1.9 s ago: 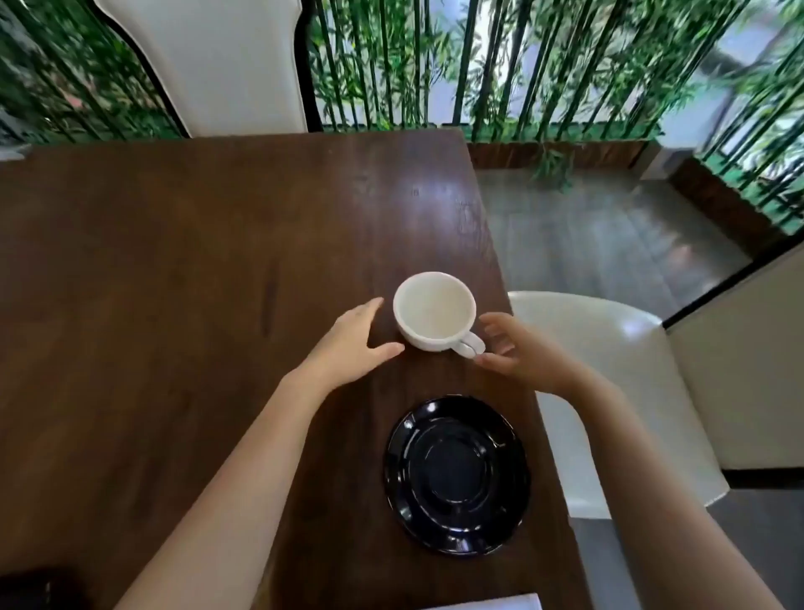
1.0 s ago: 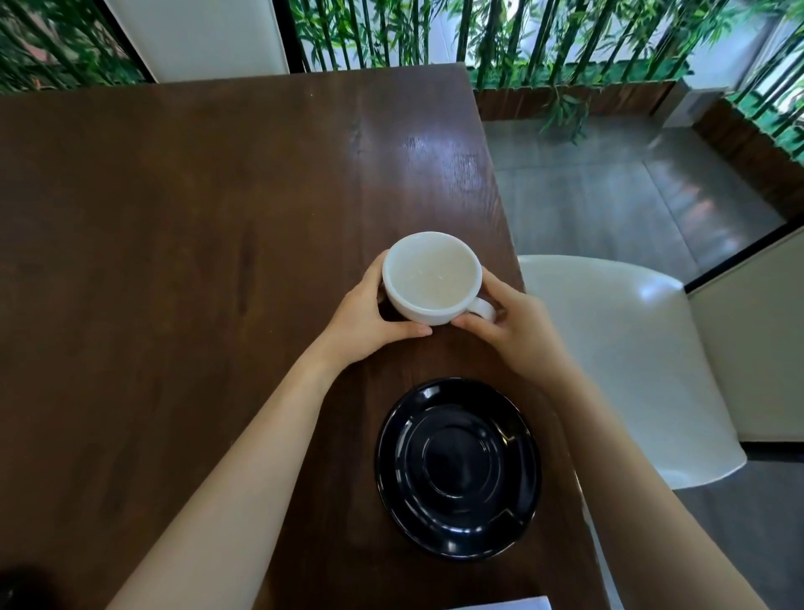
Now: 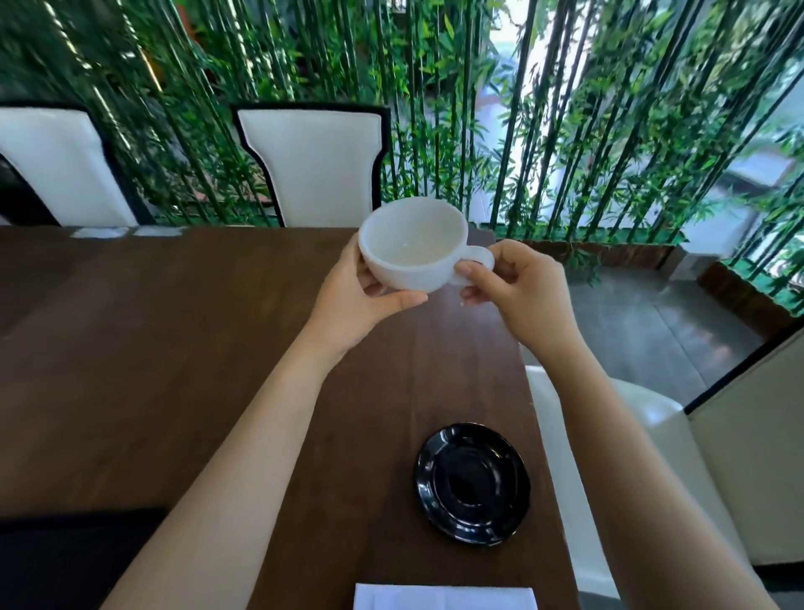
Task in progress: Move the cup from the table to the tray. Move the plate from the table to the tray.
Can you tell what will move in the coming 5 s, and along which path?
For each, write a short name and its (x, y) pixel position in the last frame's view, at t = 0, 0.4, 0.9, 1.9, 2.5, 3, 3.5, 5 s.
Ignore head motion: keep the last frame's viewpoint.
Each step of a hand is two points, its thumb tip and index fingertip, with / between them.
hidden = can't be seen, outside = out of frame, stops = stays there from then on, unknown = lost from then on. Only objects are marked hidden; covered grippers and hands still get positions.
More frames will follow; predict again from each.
white cup: (413, 243) (287, 240) (4, 358) outside outside outside outside outside
left hand: (420, 300)/(387, 231) (299, 304)/(254, 227) outside outside outside outside outside (425, 431)/(421, 403)
right hand: (460, 266)/(472, 274) (340, 255)/(351, 273) (29, 375)/(44, 416) outside outside outside outside/(4, 577) (502, 459)/(521, 441)

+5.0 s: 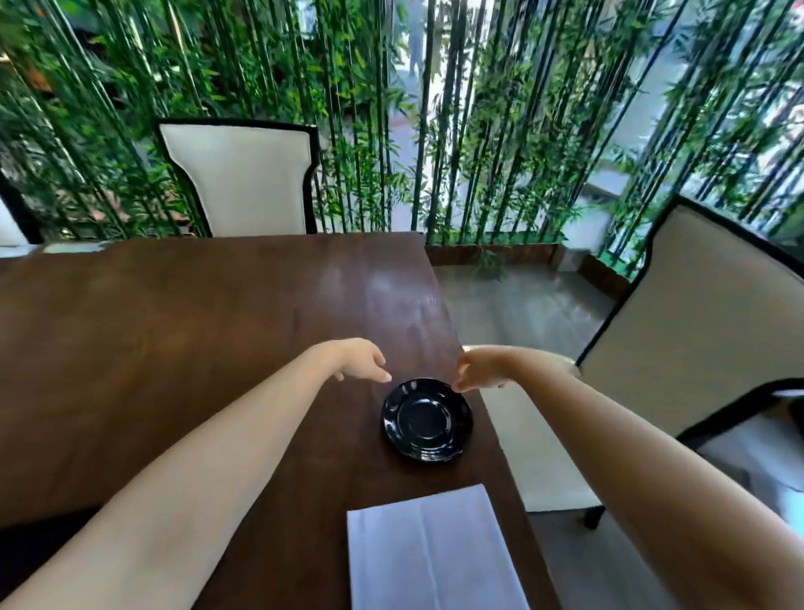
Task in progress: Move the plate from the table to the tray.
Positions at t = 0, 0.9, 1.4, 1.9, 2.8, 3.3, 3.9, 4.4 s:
glossy black plate: (427, 420) (428, 423) (425, 422) (392, 411) outside outside outside outside
left hand: (391, 376)/(383, 361) (393, 421)/(394, 402) (391, 427)/(392, 396) (353, 422)/(359, 388) outside outside outside outside
right hand: (451, 386)/(462, 376) (453, 418)/(441, 390) (454, 412)/(438, 387) (426, 402)/(406, 373) outside outside outside outside

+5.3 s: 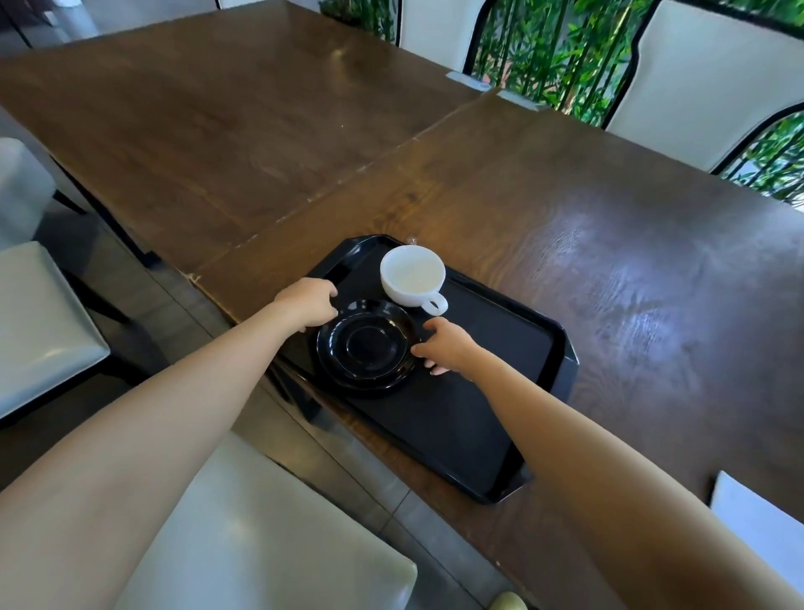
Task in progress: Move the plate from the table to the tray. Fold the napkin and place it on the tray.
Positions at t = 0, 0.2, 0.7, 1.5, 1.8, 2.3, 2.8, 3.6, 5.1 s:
white cloth napkin: (763, 528) (763, 528) (763, 528) (763, 528) outside outside outside outside outside
left hand: (334, 308)/(335, 288) (365, 290)/(367, 278) (548, 348)/(549, 323) (793, 544)/(776, 511) (773, 587)/(750, 518) (787, 555)/outside outside/(784, 602) (693, 606)/outside (750, 560)/(748, 532)
right hand: (413, 350)/(424, 327) (441, 347)/(454, 325) (606, 394)/(604, 377) outside outside outside outside outside outside

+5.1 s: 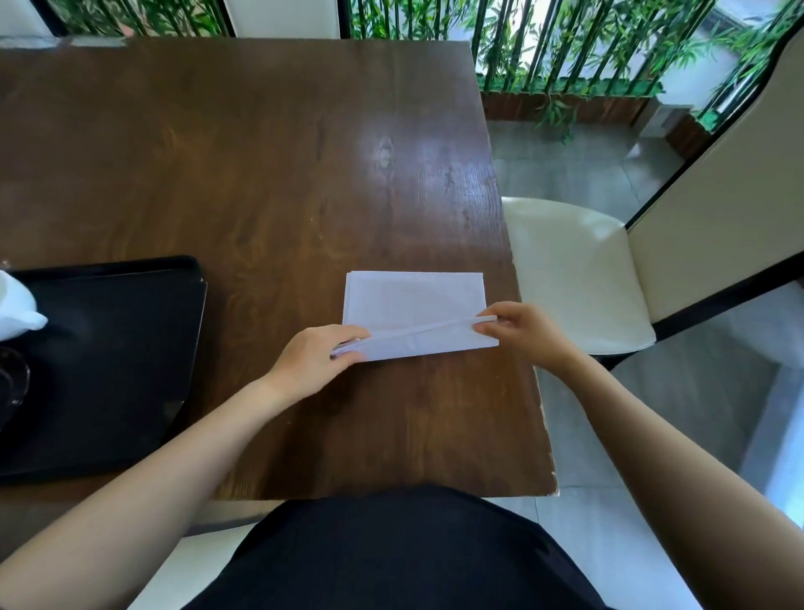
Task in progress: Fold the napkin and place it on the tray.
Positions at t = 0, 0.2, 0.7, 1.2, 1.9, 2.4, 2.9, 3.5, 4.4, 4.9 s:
white cloth napkin: (416, 316) (415, 313) (416, 299) (414, 300) (414, 298) (414, 296) (419, 297) (420, 310) (426, 330) (425, 328)
left hand: (362, 348)/(364, 328) (358, 330)/(361, 318) (367, 282)/(371, 275) (358, 272)/(366, 273) (358, 271)/(351, 264) (391, 296)/(380, 269) (393, 297)/(385, 266) (412, 304)/(407, 272) (408, 402)/(411, 397) (399, 370)/(402, 358)
right hand: (473, 323)/(472, 325) (478, 310)/(474, 327) (483, 284)/(476, 284) (482, 273)/(476, 276) (484, 271)/(490, 272) (402, 297)/(405, 267) (451, 295)/(460, 264) (448, 354)/(464, 321) (455, 414)/(457, 396) (456, 372)/(450, 365)

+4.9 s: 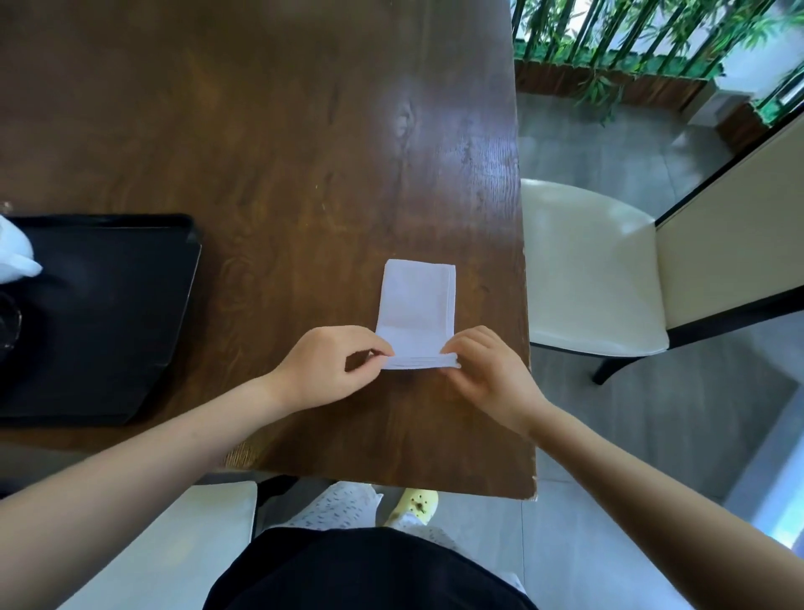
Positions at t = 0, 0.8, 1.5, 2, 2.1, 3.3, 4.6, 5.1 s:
white cloth napkin: (417, 316) (419, 288) (421, 294) (429, 299) (429, 299) (422, 298) (408, 303) (409, 302)
left hand: (385, 357)/(390, 344) (388, 254)/(393, 247) (384, 259)/(394, 263) (422, 283)/(421, 255) (421, 284)/(419, 256) (418, 282)/(419, 244) (370, 319)/(341, 297) (400, 312)/(379, 291)
right hand: (445, 365)/(441, 356) (447, 261)/(450, 261) (450, 261)/(449, 271) (454, 268)/(449, 269) (455, 266)/(450, 266) (434, 286)/(452, 259) (439, 281)/(438, 261) (443, 301)/(441, 298)

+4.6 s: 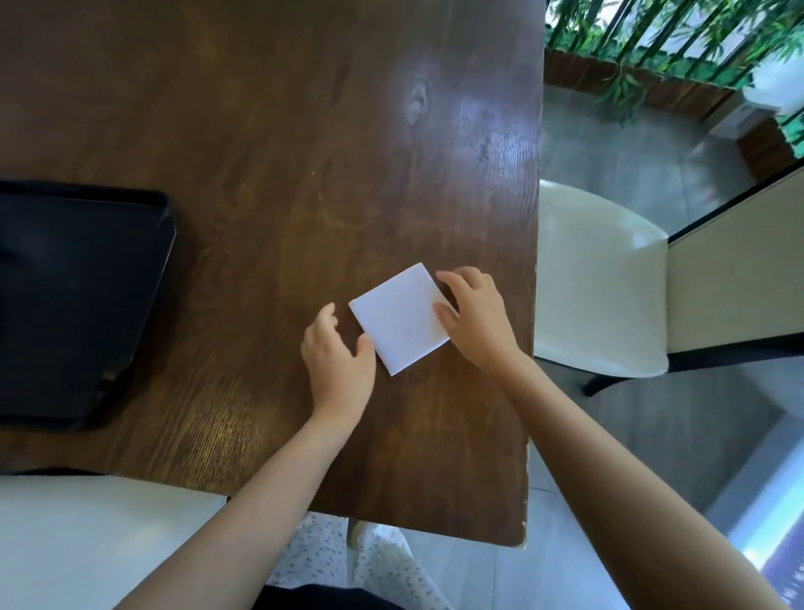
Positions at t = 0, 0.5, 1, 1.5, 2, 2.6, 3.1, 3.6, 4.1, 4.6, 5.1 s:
white cloth napkin: (404, 317) (405, 322) (322, 304) outside outside outside outside outside stops
left hand: (361, 332)/(330, 303) (395, 328)/(373, 300) (328, 306)/(329, 266) outside/(2, 262) outside (0, 331)/(9, 317) outside/(12, 325) outside outside outside outside
right hand: (440, 295)/(441, 271) (443, 318)/(441, 312) (404, 269)/(389, 274) (137, 227)/(134, 236) (59, 256)/(67, 262) (85, 248)/(79, 242) (84, 247)/(93, 262) outside/(35, 183) outside outside/(2, 229) outside

